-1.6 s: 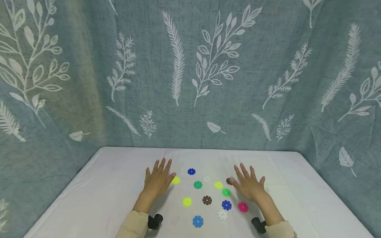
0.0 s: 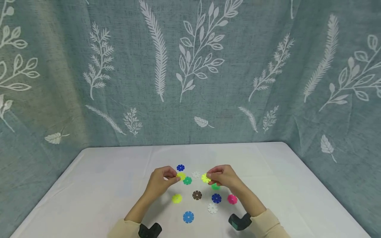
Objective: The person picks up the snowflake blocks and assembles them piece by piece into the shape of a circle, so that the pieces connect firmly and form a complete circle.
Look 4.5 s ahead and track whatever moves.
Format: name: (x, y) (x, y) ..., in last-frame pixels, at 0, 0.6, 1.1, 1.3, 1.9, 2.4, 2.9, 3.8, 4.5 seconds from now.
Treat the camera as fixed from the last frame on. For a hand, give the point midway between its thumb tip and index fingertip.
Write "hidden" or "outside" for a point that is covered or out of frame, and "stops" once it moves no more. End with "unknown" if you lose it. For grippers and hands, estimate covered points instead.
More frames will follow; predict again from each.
yellow snowflake block: (182, 176) (190, 179) (194, 188) (189, 176) (190, 177) (196, 189) (189, 191) (191, 193) (192, 193)
yellow snowflake block: (206, 178) (198, 179) (198, 178) (198, 178) (198, 178) (201, 187) (193, 186) (197, 187) (197, 187)
pink snowflake block: (232, 199) (232, 199) (232, 199) (232, 199) (232, 199) (232, 199) (232, 199) (212, 187) (204, 185)
left hand: (171, 176) (180, 179) (187, 180) (181, 172) (181, 175) (188, 184) stops
right hand: (201, 173) (192, 174) unknown

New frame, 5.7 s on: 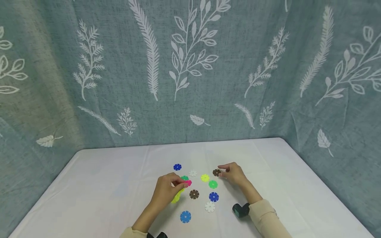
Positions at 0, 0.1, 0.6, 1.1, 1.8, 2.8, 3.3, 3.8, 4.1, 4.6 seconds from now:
yellow snowflake block: (177, 197) (176, 197) (177, 196) (179, 196) hidden (183, 213) (185, 214) (185, 213) (188, 213) (179, 216)
yellow snowflake block: (181, 190) (181, 190) (181, 190) (183, 190) (185, 194) (182, 203) (183, 204) (182, 203) (185, 203) (178, 208)
pink snowflake block: (188, 183) (187, 183) (188, 182) (190, 181) (190, 186) (187, 194) (187, 195) (187, 194) (188, 193) (183, 201)
brown snowflake block: (217, 173) (217, 172) (211, 174) (197, 180) (196, 183) (191, 188) (191, 188) (191, 187) (191, 187) (187, 195)
dark blue snowflake block: (214, 196) (214, 196) (214, 196) (214, 196) (214, 196) (214, 196) (206, 189) (198, 186) (197, 186) (195, 191)
left hand: (179, 183) (179, 184) (179, 182) (181, 181) (184, 186) (180, 186) (181, 186) (182, 185) (182, 186) (186, 188)
right hand: (209, 169) (210, 170) (204, 171) (191, 176) (190, 181) (207, 193) (201, 187) (192, 184) stops

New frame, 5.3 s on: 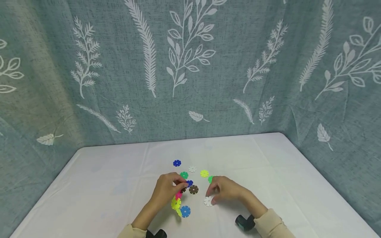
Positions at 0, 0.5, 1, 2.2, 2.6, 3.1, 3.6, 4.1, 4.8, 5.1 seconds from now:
yellow snowflake block: (179, 212) (180, 214) (182, 215) (185, 228) (186, 223) (192, 222) (197, 222) (178, 228) stops
yellow snowflake block: (176, 204) (177, 207) (179, 208) (179, 222) (179, 218) (183, 218) (188, 219) (170, 223) stops
pink snowflake block: (179, 196) (180, 199) (181, 199) (178, 210) (177, 208) (181, 208) (184, 209) (168, 213) stops
brown snowflake block: (183, 190) (184, 192) (186, 193) (177, 202) (176, 200) (178, 200) (181, 202) (168, 206) (165, 208) (166, 208)
dark blue snowflake block: (189, 183) (191, 185) (192, 186) (182, 195) (180, 193) (182, 192) (184, 193) (173, 200) (168, 200) (169, 200)
white snowflake block: (208, 201) (199, 183) (199, 183) (187, 188) (184, 186) (186, 185) (188, 186) hidden hidden hidden
light green snowflake block: (211, 179) (211, 179) (211, 179) (211, 179) (212, 180) (195, 181) (192, 182) (185, 188) (180, 187) (181, 188)
left hand: (180, 183) (182, 184) (184, 185) (178, 186) (175, 184) (177, 183) (178, 185) (177, 186) (170, 185) (171, 186)
right hand: (201, 197) (193, 179) (193, 178) (192, 173) (204, 179) (191, 179) (185, 182) (181, 185) (186, 187) (183, 181)

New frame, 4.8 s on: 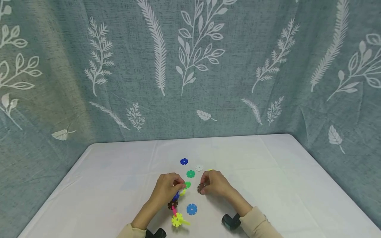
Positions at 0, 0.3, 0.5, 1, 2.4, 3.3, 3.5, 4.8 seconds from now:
yellow snowflake block: (186, 223) (184, 225) (184, 226) (182, 227) (190, 232) (200, 223) (197, 227) (187, 222)
yellow snowflake block: (177, 219) (177, 220) (177, 220) (175, 222) (181, 232) (191, 227) (187, 230) (179, 227)
pink snowflake block: (174, 210) (174, 211) (174, 212) (174, 213) (174, 225) (183, 222) (180, 225) (171, 224)
brown snowflake block: (173, 205) (173, 205) (174, 204) hidden (169, 220) (176, 218) (174, 219) (164, 220)
dark blue snowflake block: (176, 196) (177, 197) (178, 197) hidden (169, 209) (174, 208) (173, 210) (162, 212)
light green snowflake block: (188, 184) (189, 185) (189, 185) (193, 187) (174, 194) (177, 191) (176, 193) (164, 197)
brown snowflake block: (201, 188) (197, 183) (196, 183) (198, 187) (180, 188) (183, 185) (182, 186) (169, 190)
light blue snowflake block: (192, 209) (192, 209) (192, 209) (192, 209) (193, 203) (189, 183) (187, 185) (175, 183)
yellow snowflake block: (183, 192) (183, 192) (183, 192) (183, 192) (183, 192) (183, 192) (183, 192) (185, 184)
left hand: (178, 182) (179, 183) (180, 183) (182, 186) (170, 185) (172, 184) (172, 186) (166, 183)
right hand: (194, 185) (191, 179) (190, 178) (189, 182) (186, 198) (184, 182) (181, 183) (178, 180)

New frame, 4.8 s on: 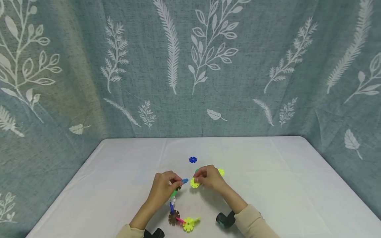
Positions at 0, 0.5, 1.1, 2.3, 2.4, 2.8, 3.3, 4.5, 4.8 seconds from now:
yellow snowflake block: (196, 220) (197, 223) (208, 225) (221, 205) (221, 205) (224, 205) (224, 206) (212, 199) (212, 198)
yellow snowflake block: (188, 224) (189, 226) (200, 230) (218, 212) (218, 212) (221, 213) (221, 215) (211, 207) (210, 207)
pink snowflake block: (180, 221) (181, 222) (192, 227) (210, 215) (210, 216) (213, 216) (213, 218) (204, 211) (203, 211)
brown snowflake block: (174, 217) (175, 218) (184, 224) (202, 217) (203, 217) (205, 219) (206, 220) (196, 216) (196, 215)
dark blue snowflake block: (172, 208) (174, 208) (181, 215) (195, 213) (195, 213) (198, 213) (199, 214) (189, 212) (189, 212)
white snowflake block: (173, 201) (175, 201) (180, 207) (189, 208) (189, 207) (192, 209) (192, 209) (182, 210) (182, 209)
light green snowflake block: (174, 194) (177, 194) (182, 198) (188, 200) (187, 199) (190, 199) (191, 200) (180, 202) (180, 202)
brown snowflake block: (179, 187) (183, 187) (186, 192) (186, 192) (186, 192) (189, 192) (189, 193) (179, 194) (178, 194)
light blue snowflake block: (185, 181) (189, 181) (192, 185) (189, 185) (189, 185) (192, 185) (192, 186) (180, 188) (181, 188)
yellow snowflake block: (195, 182) (196, 179) (198, 183) (193, 178) (194, 178) (196, 178) (197, 179) (184, 182) (184, 182)
yellow snowflake block: (221, 172) (221, 172) (221, 172) (220, 173) (217, 172) (204, 176) (202, 177) (190, 175) (190, 175)
left hand: (176, 181) (179, 181) (184, 183) (183, 177) (183, 177) (185, 177) (186, 177) (182, 175) (181, 174)
right hand: (187, 178) (188, 174) (188, 175) (212, 169) (209, 169) (199, 173) (197, 175) (193, 170) (194, 171)

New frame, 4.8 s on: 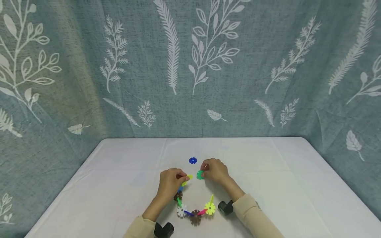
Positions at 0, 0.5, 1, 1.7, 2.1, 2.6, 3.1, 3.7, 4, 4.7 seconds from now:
yellow snowflake block: (212, 200) (214, 204) (217, 207) (215, 210) (213, 206) (214, 199) (215, 198) (219, 196) (215, 193) (201, 183)
yellow snowflake block: (210, 208) (211, 213) (214, 216) (213, 217) (212, 214) (214, 208) (216, 207) (221, 200) (218, 196) (204, 190)
pink snowflake block: (202, 212) (204, 216) (206, 219) (206, 222) (206, 219) (208, 214) (211, 214) (218, 205) (216, 203) (203, 196)
brown snowflake block: (195, 217) (196, 220) (198, 222) (199, 227) (199, 225) (202, 220) (205, 220) (215, 212) (214, 211) (201, 203)
dark blue snowflake block: (188, 214) (188, 215) (191, 218) (191, 224) (191, 221) (194, 218) (197, 218) (208, 213) (206, 213) (194, 206)
white snowflake block: (182, 211) (183, 211) (185, 213) (184, 221) (183, 219) (186, 216) (189, 217) (200, 216) (199, 217) (188, 210)
light green snowflake block: (180, 203) (181, 203) (183, 205) (181, 212) (180, 211) (182, 209) (184, 210) (193, 210) (192, 212) (181, 207)
brown snowflake block: (178, 196) (181, 196) (184, 197) (178, 205) (176, 206) (178, 203) (180, 205) (187, 207) (185, 210) (174, 206)
light blue snowflake block: (180, 189) hidden hidden (181, 196) (178, 197) (179, 195) (180, 196) (185, 198) (183, 202) (171, 199)
yellow snowflake block: (184, 183) (188, 184) (190, 184) (184, 189) (181, 189) (181, 186) (181, 187) (184, 190) (182, 194) (170, 192)
yellow snowflake block: (189, 177) (194, 177) (196, 178) (191, 184) (187, 183) (185, 181) (186, 181) (187, 182) hidden hidden
teal green snowflake block: (201, 175) (201, 176) (202, 177) (196, 182) (192, 179) (191, 177) (190, 177) (192, 178) (188, 185) (175, 181)
white snowflake block: hidden hidden hidden hidden (209, 167) (201, 174) (197, 175) (196, 176) (193, 176) (178, 173)
left hand: (181, 175) (185, 176) (187, 177) (185, 177) (180, 177) (179, 175) (180, 175) (181, 176) (183, 176) (170, 173)
right hand: (194, 171) (194, 170) (194, 171) (193, 168) (201, 164) (197, 170) (192, 173) (190, 173) (186, 174) (186, 163)

